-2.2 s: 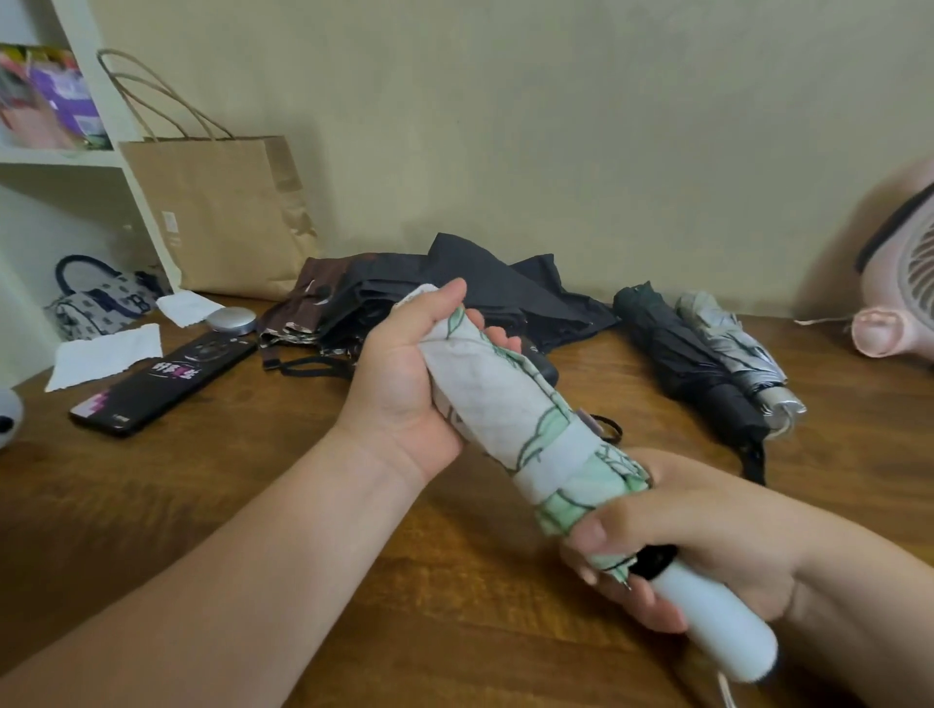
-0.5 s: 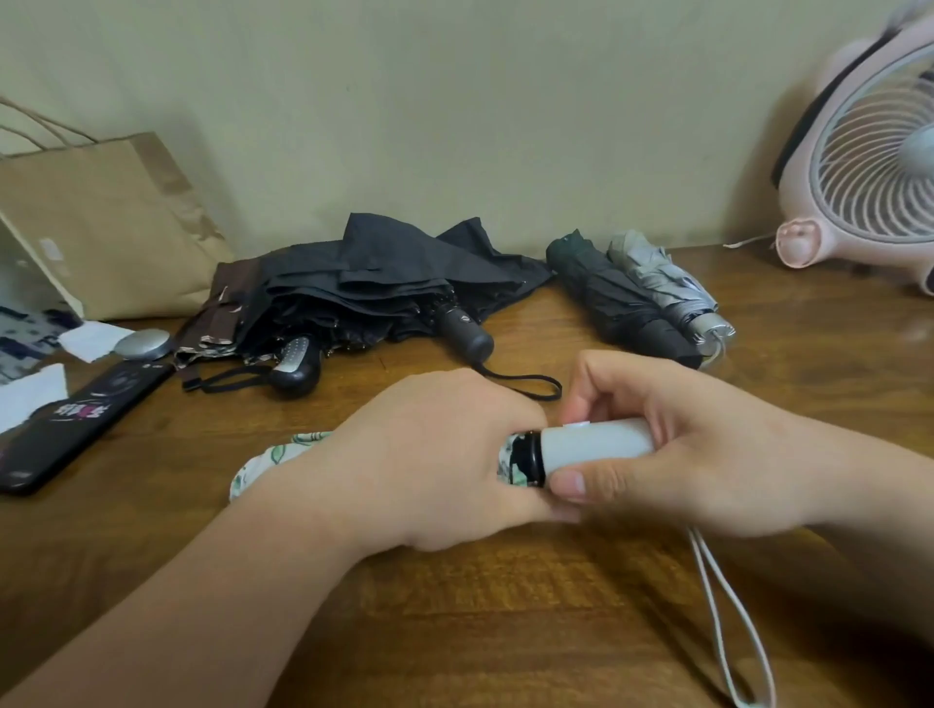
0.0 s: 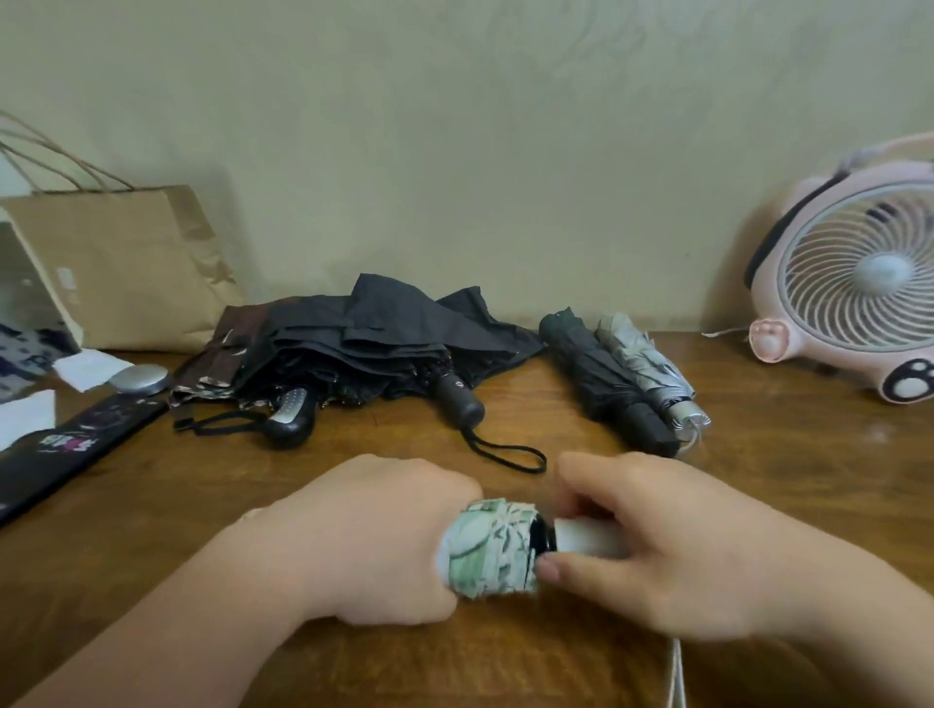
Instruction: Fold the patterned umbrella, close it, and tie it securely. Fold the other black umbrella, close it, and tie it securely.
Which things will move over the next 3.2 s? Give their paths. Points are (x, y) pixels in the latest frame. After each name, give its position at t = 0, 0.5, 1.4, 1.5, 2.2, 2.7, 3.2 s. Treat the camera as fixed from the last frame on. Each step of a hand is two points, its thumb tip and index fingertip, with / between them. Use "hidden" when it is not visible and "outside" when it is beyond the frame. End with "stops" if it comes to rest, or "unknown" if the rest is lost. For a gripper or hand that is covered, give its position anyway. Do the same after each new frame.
white and green patterned umbrella: (482, 549) (544, 330) (535, 335) (521, 316) stops
large black folding umbrella: (394, 343) (394, 343) (394, 343) (394, 343) (404, 305) (480, 330) (599, 123)
right hand: (543, 571)/(570, 517) (594, 409)/(568, 379) (541, 378)/(542, 351) (465, 369)/(492, 350) (429, 317)/(427, 329) (524, 360)/(526, 374) (624, 225)/(639, 229)

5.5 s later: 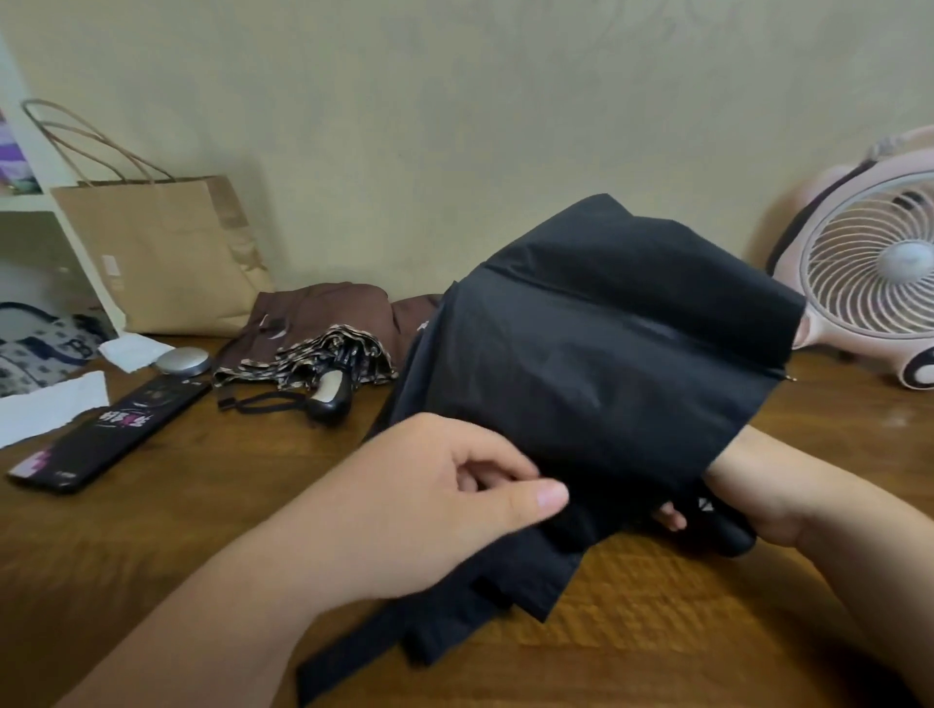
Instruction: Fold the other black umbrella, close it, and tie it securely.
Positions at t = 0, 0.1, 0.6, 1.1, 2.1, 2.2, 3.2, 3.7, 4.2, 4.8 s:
large black folding umbrella: hidden hidden (618, 331) (635, 301) (638, 206) (670, 112) (507, 470) (489, 511) (487, 439) (498, 449)

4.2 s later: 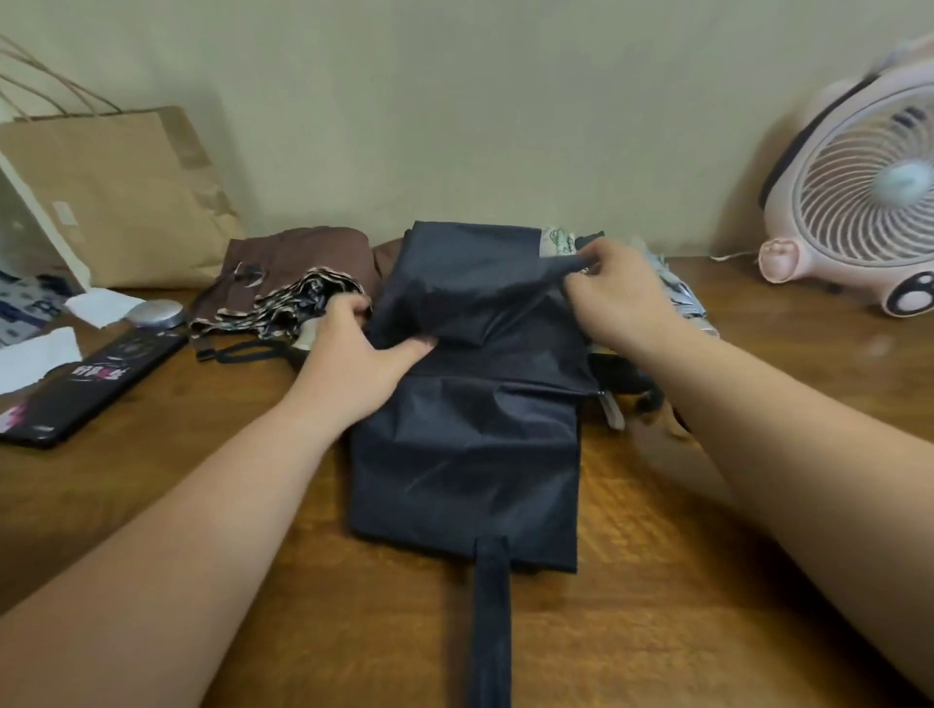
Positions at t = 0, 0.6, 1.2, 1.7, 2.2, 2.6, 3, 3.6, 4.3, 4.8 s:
large black folding umbrella: (474, 372) (481, 380) (478, 375) (465, 377) (482, 389) (516, 395) (509, 377) (504, 407) stops
left hand: (436, 334)/(381, 302) (444, 325)/(417, 360) (427, 324)/(446, 329) (426, 338)/(428, 329) (430, 345)/(428, 324) (457, 345)/(447, 325) (448, 341)/(425, 316) (458, 402)/(540, 338) (422, 297)/(378, 285) (471, 436)/(484, 374)
right hand: (575, 277)/(568, 276) (540, 362)/(575, 328) (557, 363)/(569, 323) (585, 423)/(595, 368) (586, 418)/(560, 379) (626, 460)/(602, 409) (617, 390)/(620, 393) (568, 410)/(561, 369) (553, 358)/(564, 251) (555, 326)/(559, 285)

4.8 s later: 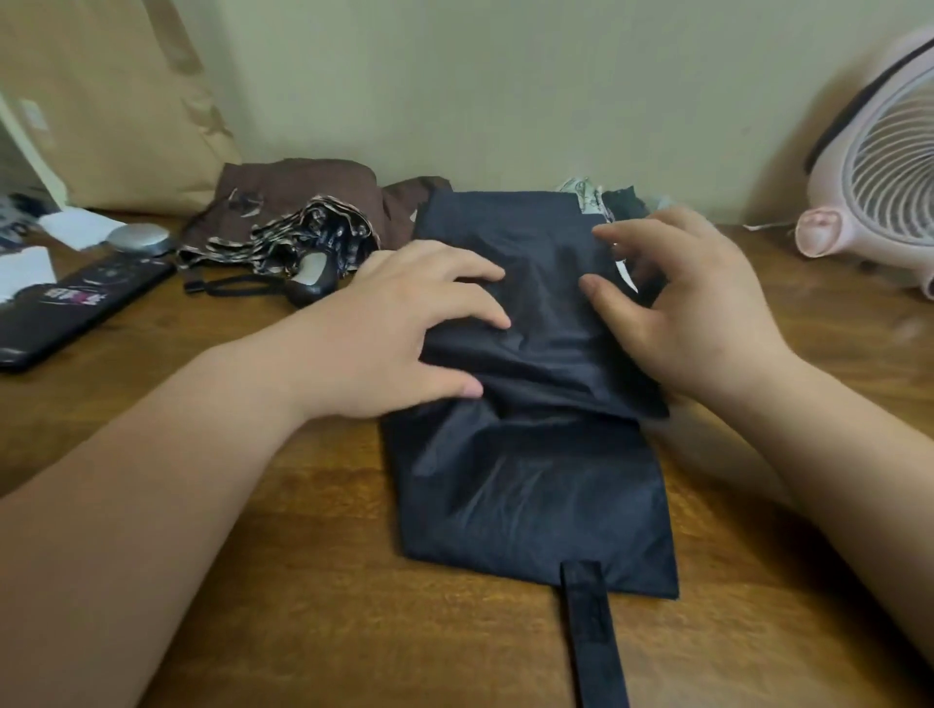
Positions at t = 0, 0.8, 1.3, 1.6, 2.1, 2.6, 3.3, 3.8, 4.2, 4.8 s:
large black folding umbrella: (525, 365) (525, 353) (522, 362) (533, 382) (539, 387) (537, 400) (548, 380) (547, 362) (533, 364) (524, 371)
left hand: (489, 390)/(506, 325) (497, 347)/(493, 283) (418, 429)/(383, 393) (428, 469)/(398, 415) (445, 483)/(435, 458) (435, 464)/(428, 440) (525, 492)/(570, 383) (519, 528)/(545, 437) (520, 436)/(509, 423) (533, 558)/(549, 400)
right hand: (589, 276)/(596, 231) (584, 313)/(593, 263) (637, 399)/(681, 335) (647, 494)/(681, 371) (629, 505)/(623, 494) (662, 519)/(648, 434) (743, 361)/(618, 374) (522, 383)/(491, 306) (502, 366)/(506, 264) (586, 569)/(524, 359)

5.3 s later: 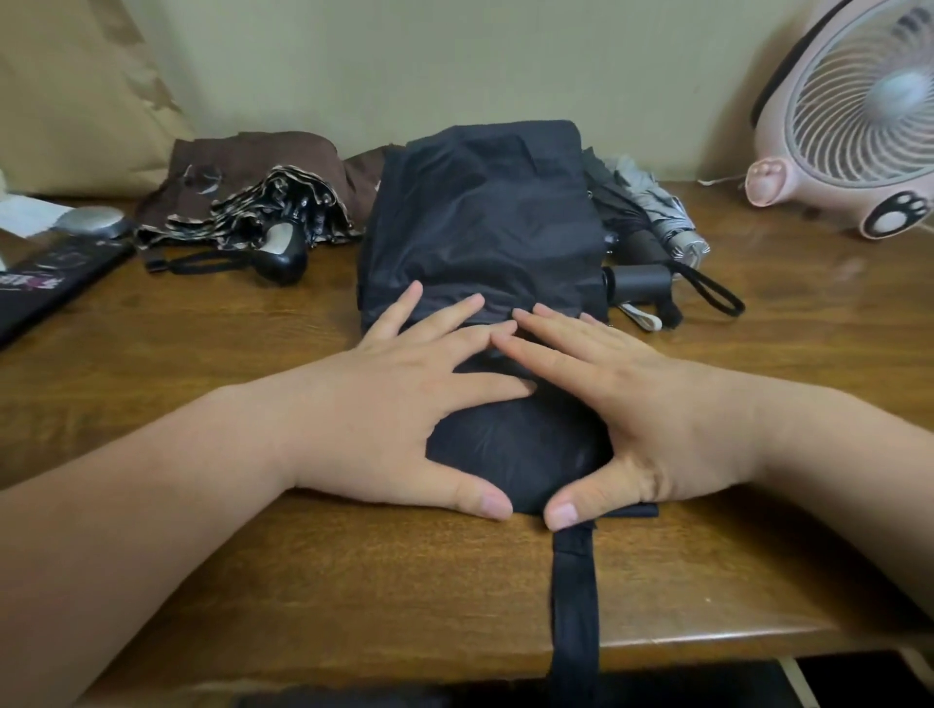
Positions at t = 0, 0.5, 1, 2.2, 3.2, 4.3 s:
large black folding umbrella: (493, 307) (489, 302) (493, 303) (499, 301) (506, 290) (465, 326)
left hand: (515, 501)/(541, 375) (505, 496)/(546, 361) (509, 397)/(532, 355) (411, 349)/(407, 302) (447, 369)/(483, 309) (444, 320)/(468, 256)
right hand: (546, 513)/(496, 319) (582, 527)/(523, 415) (529, 494)/(515, 435) (635, 370)/(583, 335) (626, 375)/(553, 368) (496, 274)/(504, 260)

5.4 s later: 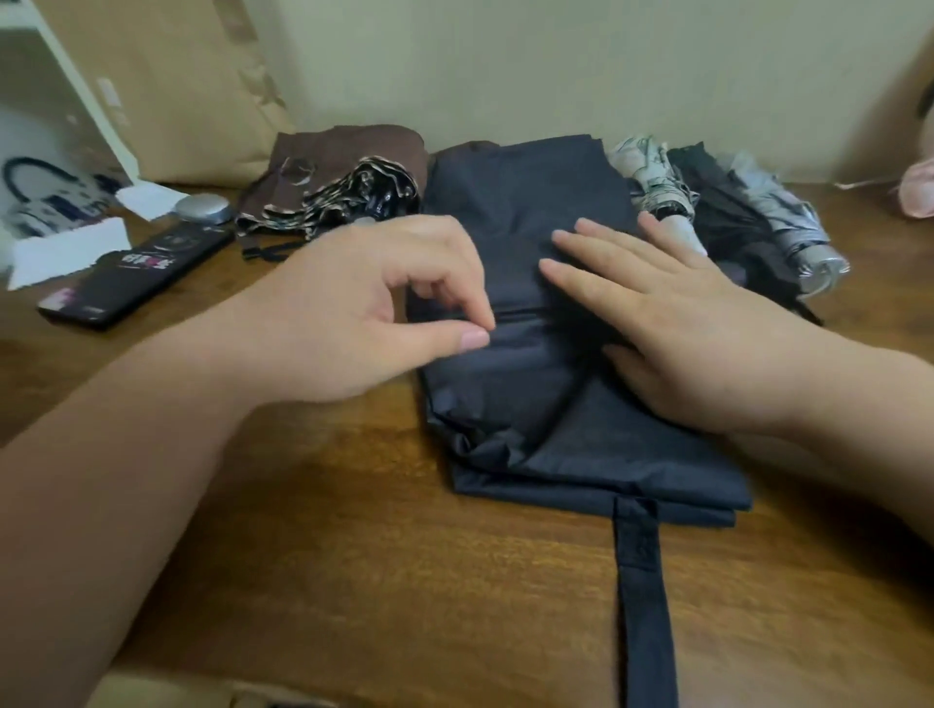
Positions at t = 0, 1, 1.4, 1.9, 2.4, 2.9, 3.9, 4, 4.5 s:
large black folding umbrella: (540, 321) (570, 308) (605, 327) (593, 332) (585, 332) (582, 329) (563, 317) stops
left hand: (495, 338)/(500, 334) (498, 382)/(434, 296) (514, 394)/(466, 359) (461, 427)/(433, 389) (473, 475)/(503, 450) (547, 424)/(560, 330) (525, 338)/(524, 261) (526, 329)/(525, 259) (538, 331)/(528, 264)
right hand: (613, 342)/(552, 263) (636, 276)/(636, 225) (785, 463)/(766, 349) (830, 486)/(802, 426) (784, 494)/(783, 502) (631, 330)/(597, 255) (603, 324)/(599, 269) (602, 323)/(598, 266) (602, 323)/(603, 253)

